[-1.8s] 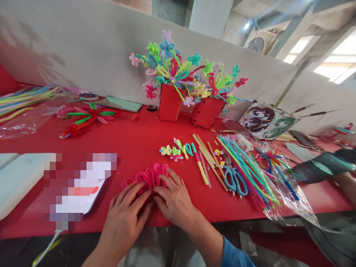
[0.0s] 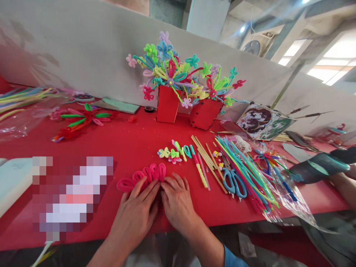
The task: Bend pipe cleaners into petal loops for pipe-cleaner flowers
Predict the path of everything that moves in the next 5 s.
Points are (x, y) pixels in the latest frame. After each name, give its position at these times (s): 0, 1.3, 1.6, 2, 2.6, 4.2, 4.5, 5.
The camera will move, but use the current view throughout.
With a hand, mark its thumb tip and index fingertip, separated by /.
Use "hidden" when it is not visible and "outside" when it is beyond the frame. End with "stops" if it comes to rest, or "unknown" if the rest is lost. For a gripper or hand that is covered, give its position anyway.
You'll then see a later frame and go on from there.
left hand: (154, 201)/(161, 183) (142, 204)/(145, 204) (147, 200)/(147, 186) (146, 200)/(148, 191) (139, 204)/(140, 191) unknown
right hand: (165, 192)/(158, 186) (166, 194)/(158, 187) (159, 196)/(155, 182) (160, 195)/(154, 188) (157, 197)/(153, 185) (146, 198)/(147, 182) (152, 194)/(153, 182) (152, 183)/(151, 183)

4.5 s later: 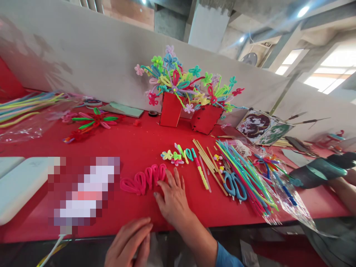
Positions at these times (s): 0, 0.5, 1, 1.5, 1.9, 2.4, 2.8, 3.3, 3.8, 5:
pink pipe-cleaner petal loop: (149, 177) (147, 177) (152, 217) (164, 229) (167, 235) (169, 234) (172, 235) (173, 230) (171, 231) (153, 217)
left hand: (142, 233)/(150, 224) (140, 234)/(149, 226) (144, 216)/(145, 209) (161, 228)/(158, 223) (171, 235)/(167, 234) (172, 235)/(169, 235) (171, 233)/(165, 228) (167, 231)/(163, 224) (170, 235)/(170, 226) (146, 219)/(143, 215)
right hand: (156, 193)/(157, 182) (156, 183)/(155, 183) (169, 230)/(163, 231) (175, 237)/(167, 245) (178, 242)/(175, 249) (178, 239)/(175, 245) (177, 237)/(176, 243) (177, 239)/(177, 241) (173, 240)/(170, 239) (171, 228)/(166, 228)

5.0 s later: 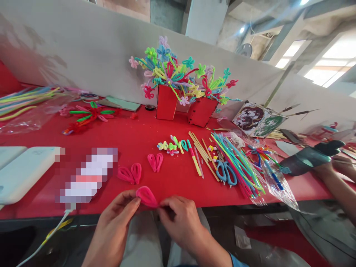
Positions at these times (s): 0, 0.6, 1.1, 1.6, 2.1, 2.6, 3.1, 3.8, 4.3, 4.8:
pink pipe-cleaner petal loop: (147, 197) (145, 172) (145, 168) stops
green pipe-cleaner flower: (172, 147) (172, 147) (172, 147) (172, 147) (172, 147) (172, 147) (178, 144) (165, 178) (165, 184) (155, 150)
left hand: (140, 197)/(137, 195) (139, 190)/(141, 181) (147, 188)/(148, 182) (150, 189)/(151, 182) (157, 189)/(156, 178) (172, 186)/(172, 182) (171, 187)/(173, 184) (168, 179)/(167, 179) (164, 183)/(162, 184) (157, 182)/(158, 184)
right hand: (163, 206)/(159, 207) (150, 168)/(151, 167) (155, 173)/(150, 172) (157, 185)/(153, 178) (193, 168)/(189, 164) (182, 150)/(180, 147) (180, 146)/(177, 145) (170, 180)/(166, 180) (169, 186)/(165, 188) (157, 152)/(156, 149)

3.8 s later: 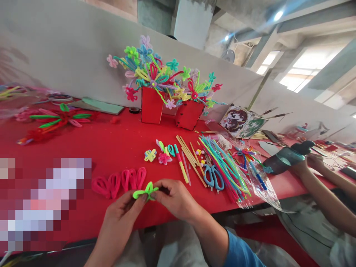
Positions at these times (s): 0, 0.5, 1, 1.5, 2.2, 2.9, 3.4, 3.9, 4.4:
green pipe-cleaner flower: (146, 192) (145, 201) (135, 159) (120, 158) stops
lavender pipe-cleaner flower: (165, 159) (165, 159) (165, 159) (165, 159) (164, 160) (144, 195) (143, 198) (133, 210) (130, 204)
pink pipe-cleaner flower: (164, 157) (164, 157) (164, 157) (164, 157) (164, 157) (133, 190) (149, 193) (162, 171) (164, 166)
left hand: (149, 194)/(149, 193) (143, 200)/(142, 200) (136, 198)/(138, 200) (139, 203)/(142, 210) (140, 204)/(143, 209) (139, 192)/(137, 191) (144, 202)/(141, 196) (133, 207)/(133, 206) (128, 206)/(128, 201)
right hand: (151, 194)/(147, 194) (150, 201)/(145, 204) (140, 161)/(138, 158) (156, 150)/(153, 150) (166, 161)/(163, 159) (149, 192)/(148, 186) (149, 202)/(150, 196) (165, 175)/(163, 169) (138, 206)/(133, 206)

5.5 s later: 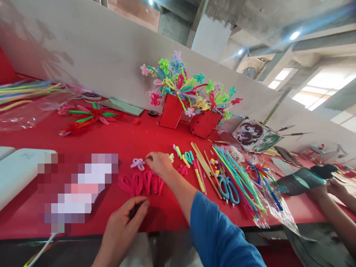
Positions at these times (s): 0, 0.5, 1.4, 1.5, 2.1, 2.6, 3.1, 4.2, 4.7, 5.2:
pink pipe-cleaner flower: (183, 170) (182, 170) (154, 160) stops
yellow pipe-cleaner flower: (171, 157) (171, 157) hidden hidden (175, 153) (168, 157) (164, 162) stops
yellow pipe-cleaner petal loop: (185, 160) (185, 160) (185, 160) (185, 160) (185, 160) (185, 160) (185, 160) (185, 160) (189, 159) (194, 159)
right hand: (149, 159)/(146, 160) (182, 172)/(182, 168) (161, 157)/(157, 159) (161, 157)/(159, 158) (181, 155)/(178, 157) (173, 160)/(170, 163) (169, 164)/(169, 168) (216, 199)/(210, 197) (186, 161)/(188, 158) (194, 167)/(190, 167)

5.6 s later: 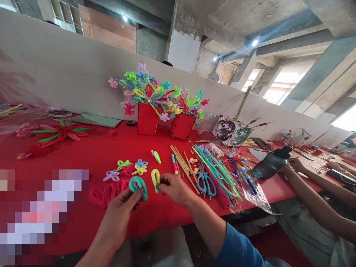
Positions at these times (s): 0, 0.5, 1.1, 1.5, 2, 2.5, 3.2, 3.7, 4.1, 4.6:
teal pipe-cleaner petal loop: (138, 186) (139, 194) (141, 206) (155, 173) stops
yellow pipe-cleaner petal loop: (156, 179) (155, 186) stops
lavender pipe-cleaner petal loop: (154, 153) (154, 153) (154, 153) (154, 153) (148, 152) (124, 203) (125, 215) (129, 217) stops
green pipe-cleaner petal loop: (157, 156) (157, 156) (157, 156) (157, 156) (153, 155) (134, 199) (159, 197) stops
left hand: (145, 188)/(146, 190) (146, 196)/(146, 196) (136, 201)/(133, 200) (138, 208)/(138, 213) (134, 207)/(135, 214) (116, 204)/(117, 201) (120, 215)/(119, 213) (121, 215)/(120, 213) (118, 214)/(115, 213) (121, 212)/(121, 209)
right hand: (157, 187)/(151, 187) (149, 200)/(148, 204) (152, 208)/(152, 214) (158, 170)/(161, 172) (151, 159)/(153, 163) (139, 201)/(141, 211) (135, 215)/(133, 222) (139, 217)/(140, 227) (136, 214)/(138, 222) (136, 217)/(135, 224)

